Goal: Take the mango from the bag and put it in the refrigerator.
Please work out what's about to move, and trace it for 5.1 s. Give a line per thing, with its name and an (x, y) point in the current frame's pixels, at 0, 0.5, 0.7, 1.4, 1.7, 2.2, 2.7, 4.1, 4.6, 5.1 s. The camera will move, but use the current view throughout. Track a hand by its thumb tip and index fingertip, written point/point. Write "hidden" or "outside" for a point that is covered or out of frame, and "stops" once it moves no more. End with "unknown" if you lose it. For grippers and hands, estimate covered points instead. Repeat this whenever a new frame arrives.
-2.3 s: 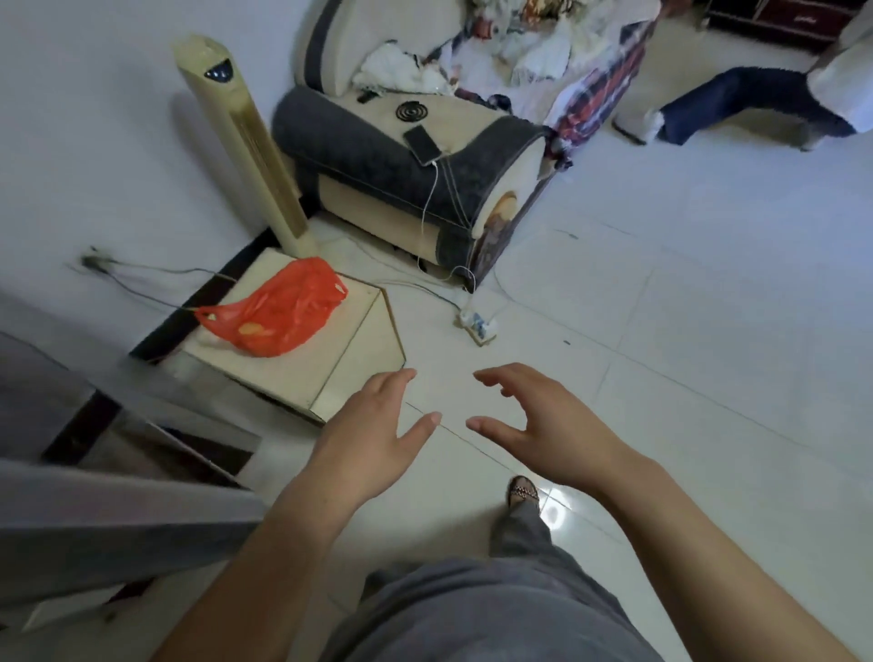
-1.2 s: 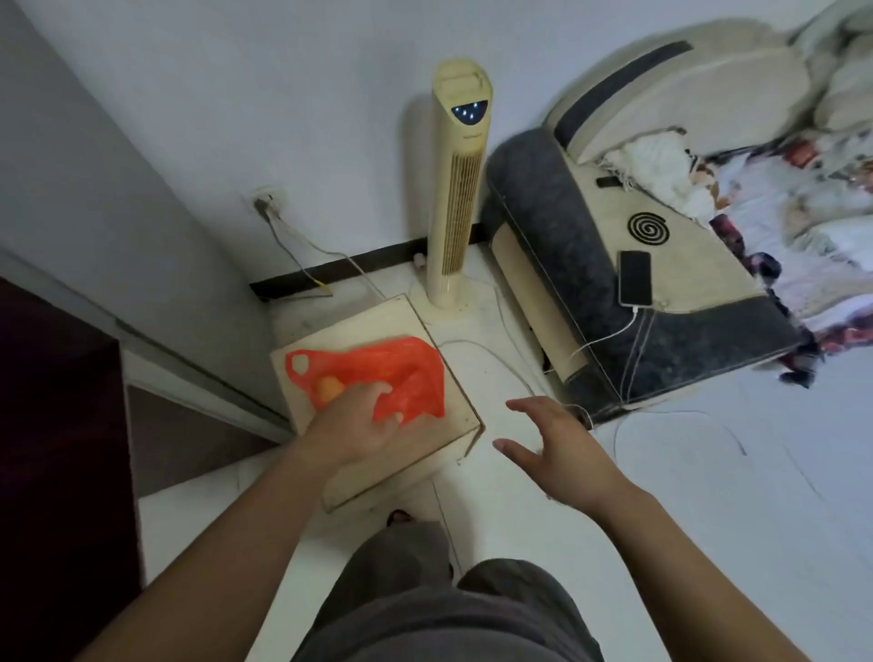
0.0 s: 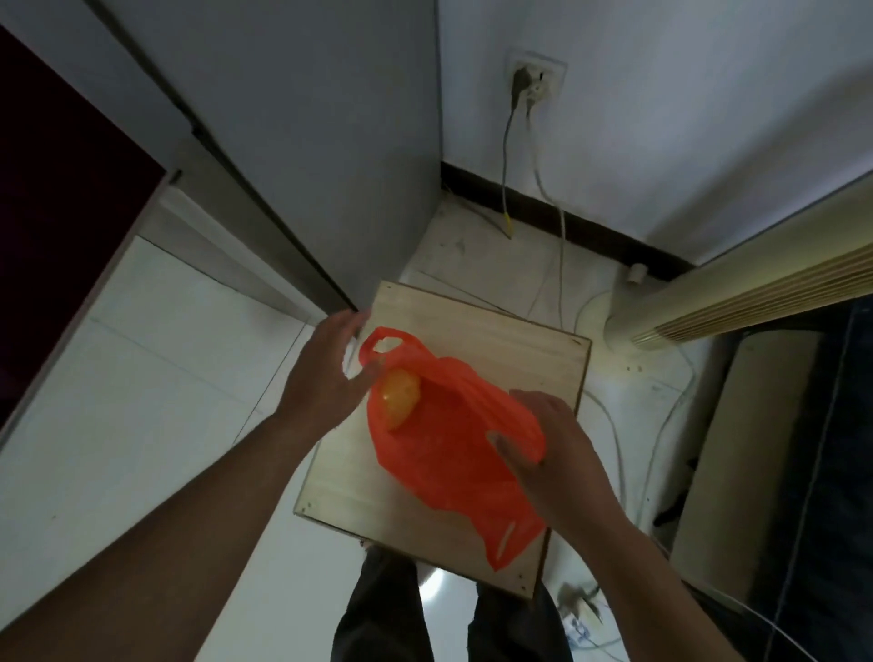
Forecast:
yellow mango: (398, 397) (398, 397) (391, 404) (396, 406) (407, 426) (462, 594) outside hidden hidden hidden
red plastic bag: (454, 444) (462, 452) (465, 457) (488, 438) (460, 439) (442, 509) (442, 509) hidden hidden hidden
left hand: (387, 354)/(368, 307) (399, 431)/(375, 363) (394, 448)/(373, 376) (386, 455)/(371, 386) (363, 468)/(354, 398) (449, 574)/(445, 490) outside unknown
right hand: (488, 428)/(498, 395) (399, 404)/(411, 351) (400, 413)/(410, 361) (387, 439)/(409, 368) (389, 468)/(436, 383) outside/(506, 469) unknown

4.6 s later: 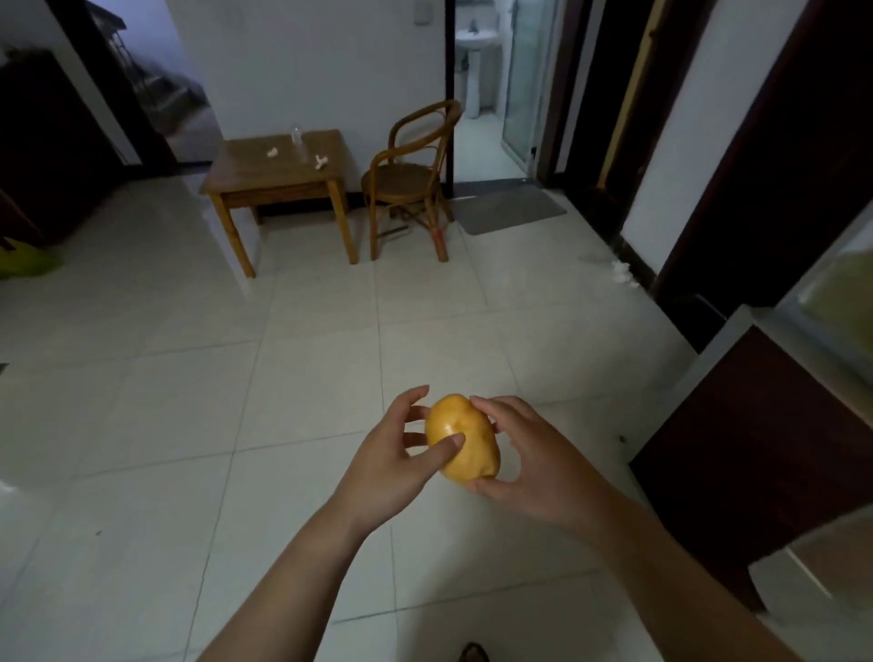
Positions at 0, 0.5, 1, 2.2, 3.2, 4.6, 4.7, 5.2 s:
yellow mango: (462, 438) (569, 285) (755, 249) outside outside outside outside outside
left hand: (460, 433)/(435, 381) (567, 271)/(559, 253) (714, 224)/(724, 214) outside outside outside outside outside
right hand: (460, 483)/(464, 394) (555, 296)/(583, 254) (729, 255)/(787, 218) outside outside outside outside outside

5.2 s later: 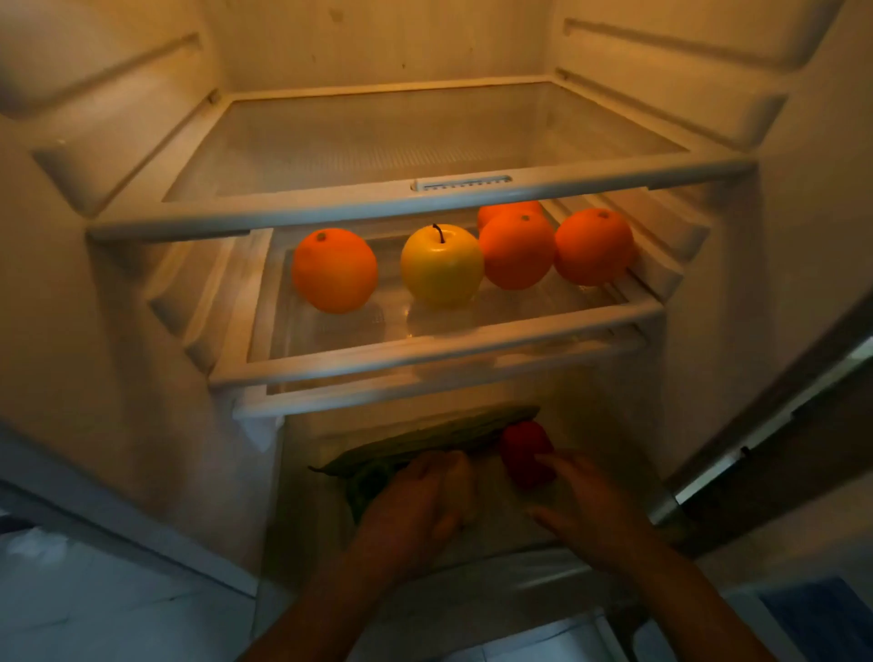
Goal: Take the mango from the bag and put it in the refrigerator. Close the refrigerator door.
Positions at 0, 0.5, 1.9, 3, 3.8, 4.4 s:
yellow mango: (460, 487) (440, 415) stops
red bell pepper: (527, 453) (503, 392) stops
clear crisper drawer: (464, 505) (464, 505) (456, 454) (449, 421) (418, 476) (418, 476)
left hand: (463, 499)/(458, 440) (408, 620)/(404, 522) outside/(383, 543) (381, 533)/(373, 456) outside unknown
right hand: (525, 507)/(530, 447) (491, 586)/(487, 497) (480, 582)/(509, 481) (469, 501)/(493, 420) outside unknown

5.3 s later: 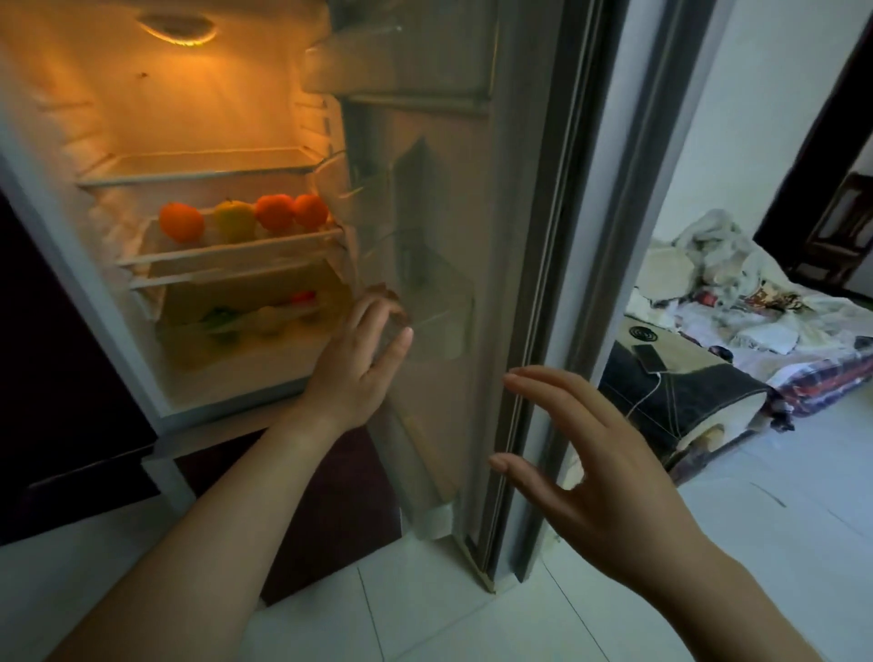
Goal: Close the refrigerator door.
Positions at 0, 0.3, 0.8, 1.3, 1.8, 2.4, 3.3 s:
dark red refrigerator door: (491, 273) (445, 271) (322, 258) (260, 211) (264, 189) stops
left hand: (409, 323)/(407, 321) (329, 341)/(327, 301) (188, 367)/(137, 242) outside (7, 256)/outside (31, 238)/outside (28, 227)/outside
right hand: (491, 462)/(494, 372) (464, 462)/(468, 362) (210, 418)/(256, 275) (46, 355)/(59, 246) (117, 289)/(89, 196) (145, 259)/(130, 180) (144, 254)/(123, 180)

